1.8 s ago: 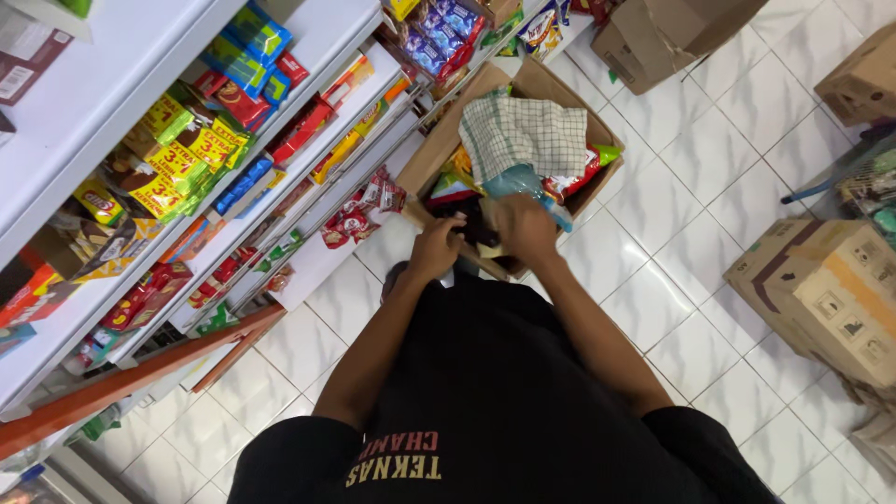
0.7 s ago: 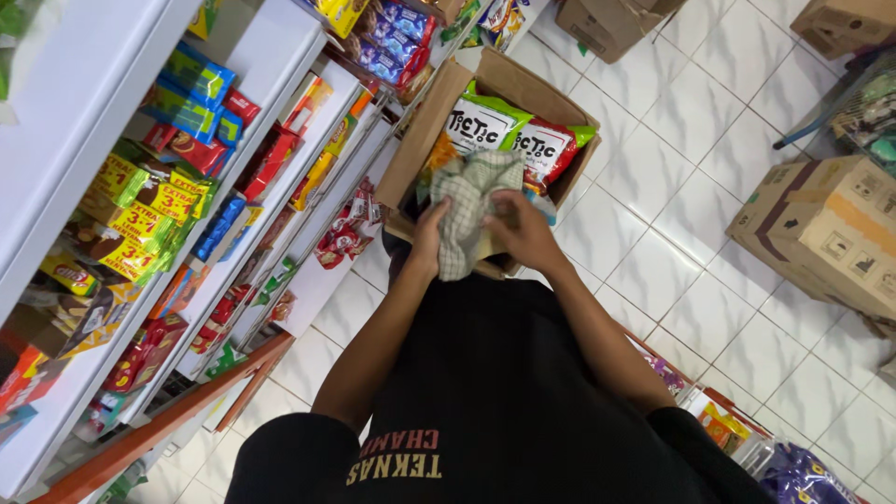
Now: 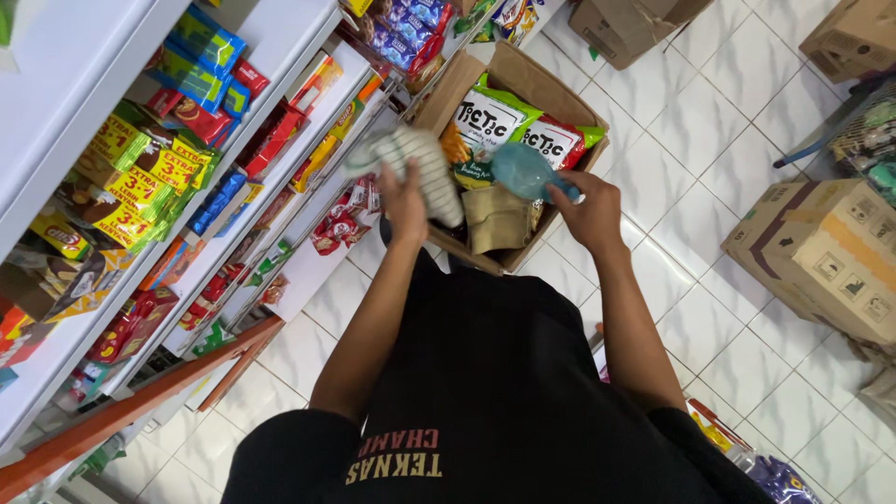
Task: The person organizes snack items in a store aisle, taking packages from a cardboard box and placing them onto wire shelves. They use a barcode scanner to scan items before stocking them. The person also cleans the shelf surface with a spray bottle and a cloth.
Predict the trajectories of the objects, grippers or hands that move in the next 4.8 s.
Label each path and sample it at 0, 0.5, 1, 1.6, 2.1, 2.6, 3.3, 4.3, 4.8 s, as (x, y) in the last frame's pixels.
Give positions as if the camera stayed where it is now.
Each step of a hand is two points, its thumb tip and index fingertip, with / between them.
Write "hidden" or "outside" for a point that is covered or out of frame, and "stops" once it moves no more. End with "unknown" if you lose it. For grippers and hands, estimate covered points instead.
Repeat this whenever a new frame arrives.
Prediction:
green-checked white cloth: (414, 165) (511, 121) stops
blue spray bottle: (529, 172) (526, 221) (454, 223) (419, 257) (370, 300) (263, 392) outside outside outside
tan folded cloth: (497, 220) (497, 220) (487, 215) (467, 227) (449, 201) (306, 304) (167, 393) (23, 395) outside
left hand: (413, 163)/(394, 147) (539, 256)/(524, 190) (466, 216)/(462, 209) (423, 200)/(434, 192) (395, 220)/(421, 206) (348, 276)/(363, 261) (213, 367)/(228, 342) (128, 398)/(121, 354) outside
right hand: (551, 188)/(559, 174) (516, 198)/(528, 187) (490, 193)/(493, 178) (490, 200)/(497, 194) (503, 163)/(502, 136) (411, 222)/(403, 181) (312, 281)/(300, 265) (253, 220)/(241, 178) outside

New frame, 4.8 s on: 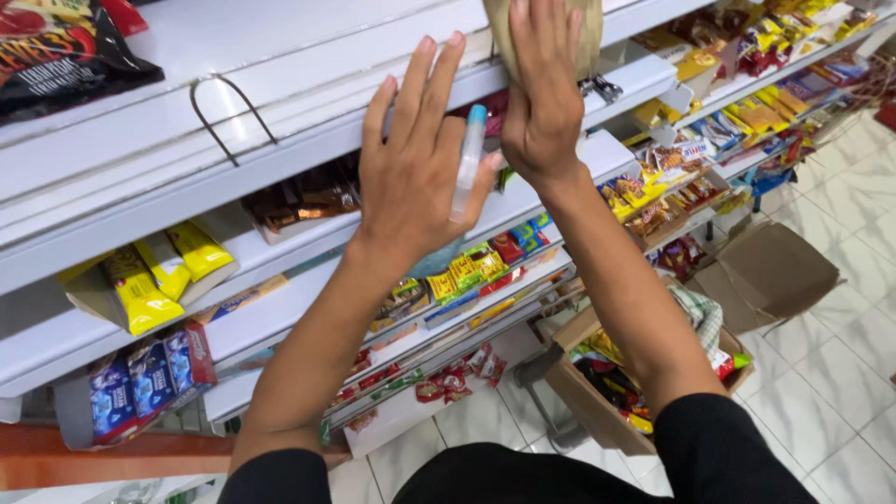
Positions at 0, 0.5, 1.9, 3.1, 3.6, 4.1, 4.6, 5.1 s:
blue spray bottle: (451, 224) (459, 220) (564, 182) (594, 151) (584, 159) (582, 161) (459, 207) (428, 235)
tan folded cloth: (543, 31) (621, 5) outside outside (656, 7) (626, 4) (546, 6) (518, 26)
left hand: (494, 156)/(457, 136) (495, 153)/(462, 138) (610, 128)/(583, 108) (632, 96)/(602, 83) (622, 100)/(599, 66) (615, 105)/(601, 65) (459, 150)/(438, 149) (447, 172)/(427, 161)
right hand: (527, 76)/(519, 18) (596, 35)/outside (626, 41)/outside (694, 5)/outside (652, 50)/outside (636, 64)/outside (546, 82)/(538, 7) (505, 107)/(503, 32)

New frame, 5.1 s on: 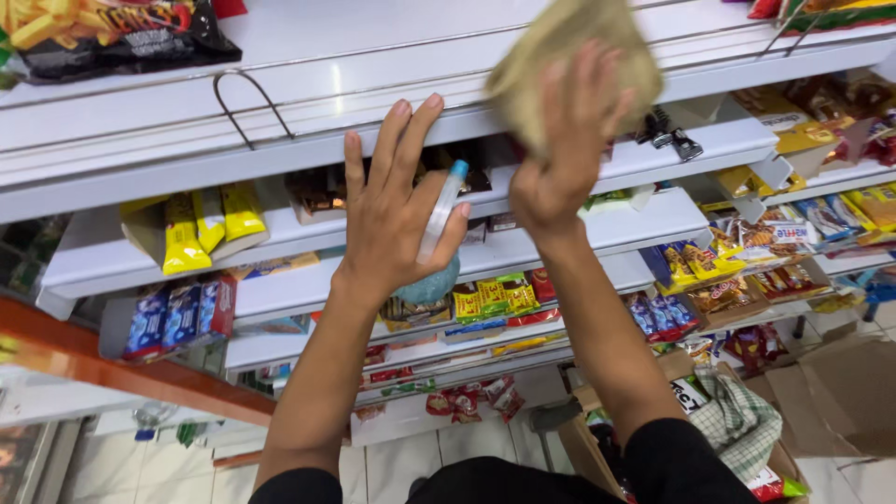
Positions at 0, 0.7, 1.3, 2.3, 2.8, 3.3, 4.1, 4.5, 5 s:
blue spray bottle: (430, 260) (397, 280) (165, 338) outside outside outside (14, 398) (73, 370) (188, 332)
tan folded cloth: (571, 70) (516, 128) (294, 129) outside outside outside (124, 202) (124, 164) (415, 108)
left hand: (462, 204)/(447, 188) (432, 226)/(412, 213) (181, 274)/(161, 261) outside outside outside (11, 332)/outside (86, 326)/(72, 298) (204, 290)/(187, 265)
right hand: (544, 148)/(551, 75) (523, 178)/(501, 120) (318, 203)/(252, 138) outside outside outside (155, 238)/(76, 217) (171, 236)/(69, 173) (404, 181)/(388, 113)

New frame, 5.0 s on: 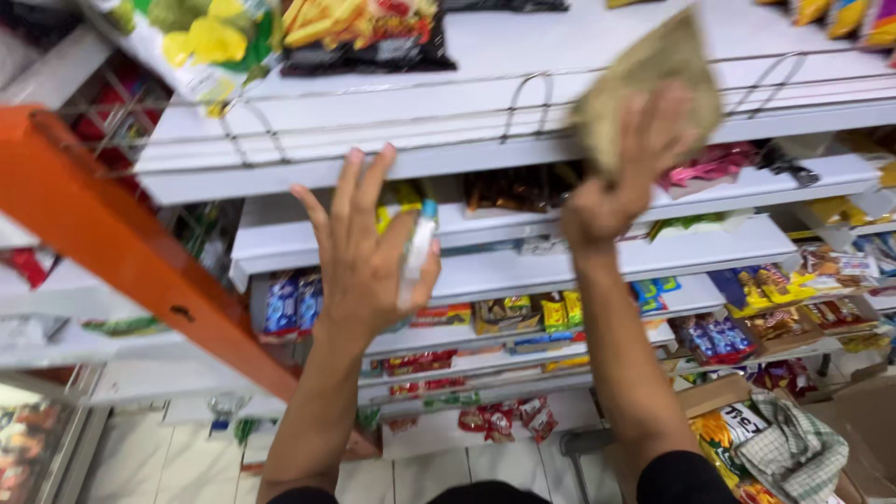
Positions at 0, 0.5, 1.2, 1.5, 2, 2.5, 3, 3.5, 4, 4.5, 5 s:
blue spray bottle: (412, 277) (473, 277) (525, 258) (586, 248) (611, 226) (650, 230) (664, 236) (659, 233) (623, 197) (617, 191) (619, 189)
tan folded cloth: (647, 95) (717, 86) (670, 119) (791, 137) (823, 106) (801, 10) (789, 21) (770, 62) (697, 85) (685, 80) (603, 88)
left hand: (434, 240)/(416, 216) (497, 225)/(481, 208) (546, 223)/(537, 198) (614, 210)/(609, 187) (642, 183)/(626, 164) (690, 133)/(666, 149) (701, 127)/(660, 157) (703, 149)/(672, 153) (687, 154)/(665, 122) (654, 156)/(648, 112) (650, 159)/(639, 111)
right hand: (601, 162)/(628, 97) (670, 148)/(710, 78) (655, 172)/(657, 113) (757, 177)/(795, 134) (828, 150)/(836, 101) (875, 31)/outside (840, 16)/(808, 3) (819, 58)/(790, 42) (714, 88)/(666, 72) (707, 89)/(693, 87) (638, 121)/(610, 129)

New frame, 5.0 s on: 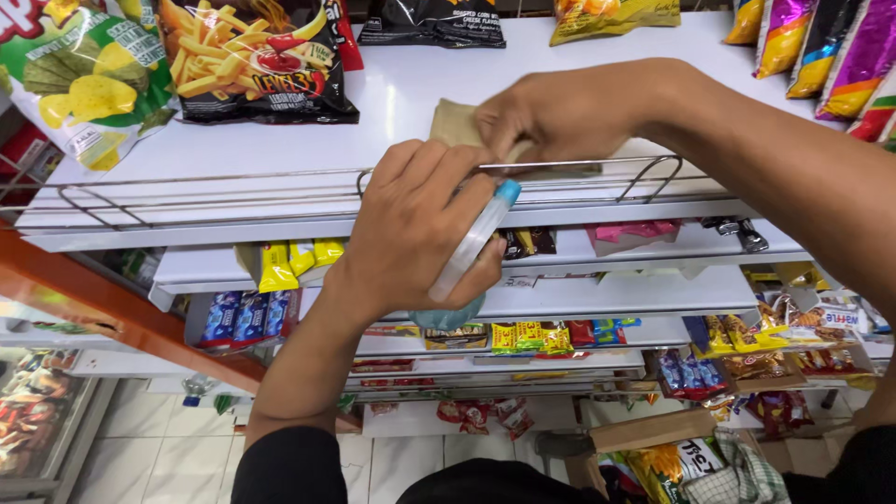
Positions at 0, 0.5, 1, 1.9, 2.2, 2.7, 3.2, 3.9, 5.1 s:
blue spray bottle: (455, 286) (463, 288) (456, 291) (513, 283) (543, 288) (536, 287) (534, 282) (355, 309) (196, 353)
tan folded cloth: (490, 137) (649, 111) (478, 124) (691, 117) (707, 128) (748, 116) (615, 117) (521, 114) (303, 195)
left hand: (497, 250)/(484, 193) (501, 260)/(492, 209) (499, 258)/(487, 201) (560, 248)/(558, 189) (603, 241)/(600, 188) (600, 234)/(609, 173) (594, 234)/(603, 176) (390, 258)/(370, 215) (198, 303)/(193, 271)
right hand: (530, 178)/(500, 183) (651, 109)/(625, 104) (522, 163)/(498, 179) (725, 144)/(690, 134) (676, 117)/(668, 109) (762, 131)/(725, 109) (608, 131)/(611, 117) (495, 109)/(498, 104) (270, 192)/(275, 183)

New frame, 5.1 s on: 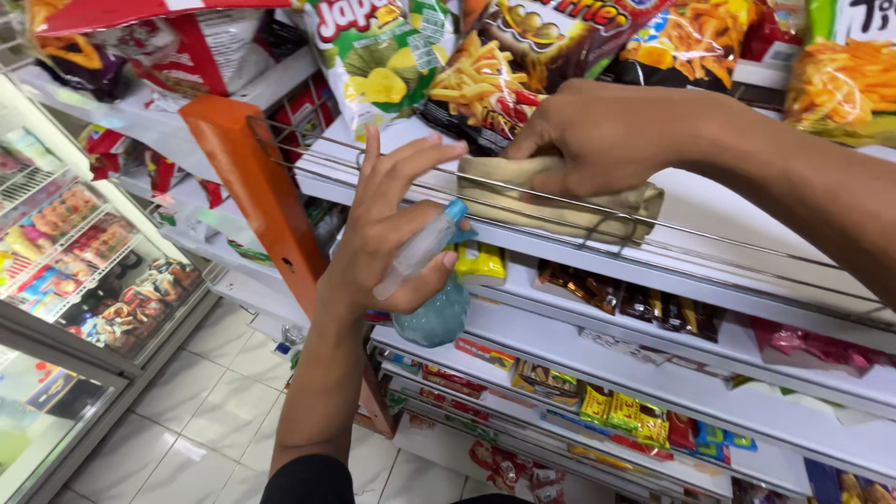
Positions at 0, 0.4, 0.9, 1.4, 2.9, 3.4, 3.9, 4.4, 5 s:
blue spray bottle: (431, 297) (359, 295) (361, 297) (362, 298) (551, 319) (563, 318) (669, 342) (711, 339) (770, 348)
tan folded cloth: (557, 199) (533, 138) (455, 180) (490, 167) (726, 187) (690, 203) (793, 199) outside outside
left hand: (451, 256)/(456, 229) (389, 250)/(385, 228) (388, 255)/(393, 237) (389, 258)/(397, 239) (605, 291)/(603, 259) (614, 287)/(612, 259) (755, 316)/(754, 274) (792, 321)/(800, 284) (847, 332)/(847, 297)
right hand: (536, 186)/(533, 180) (537, 125)/(539, 112) (386, 164)/(394, 157) (472, 187)/(454, 181) (766, 215)/(723, 205) (739, 236)/(689, 226) (811, 208)/(799, 206) outside outside

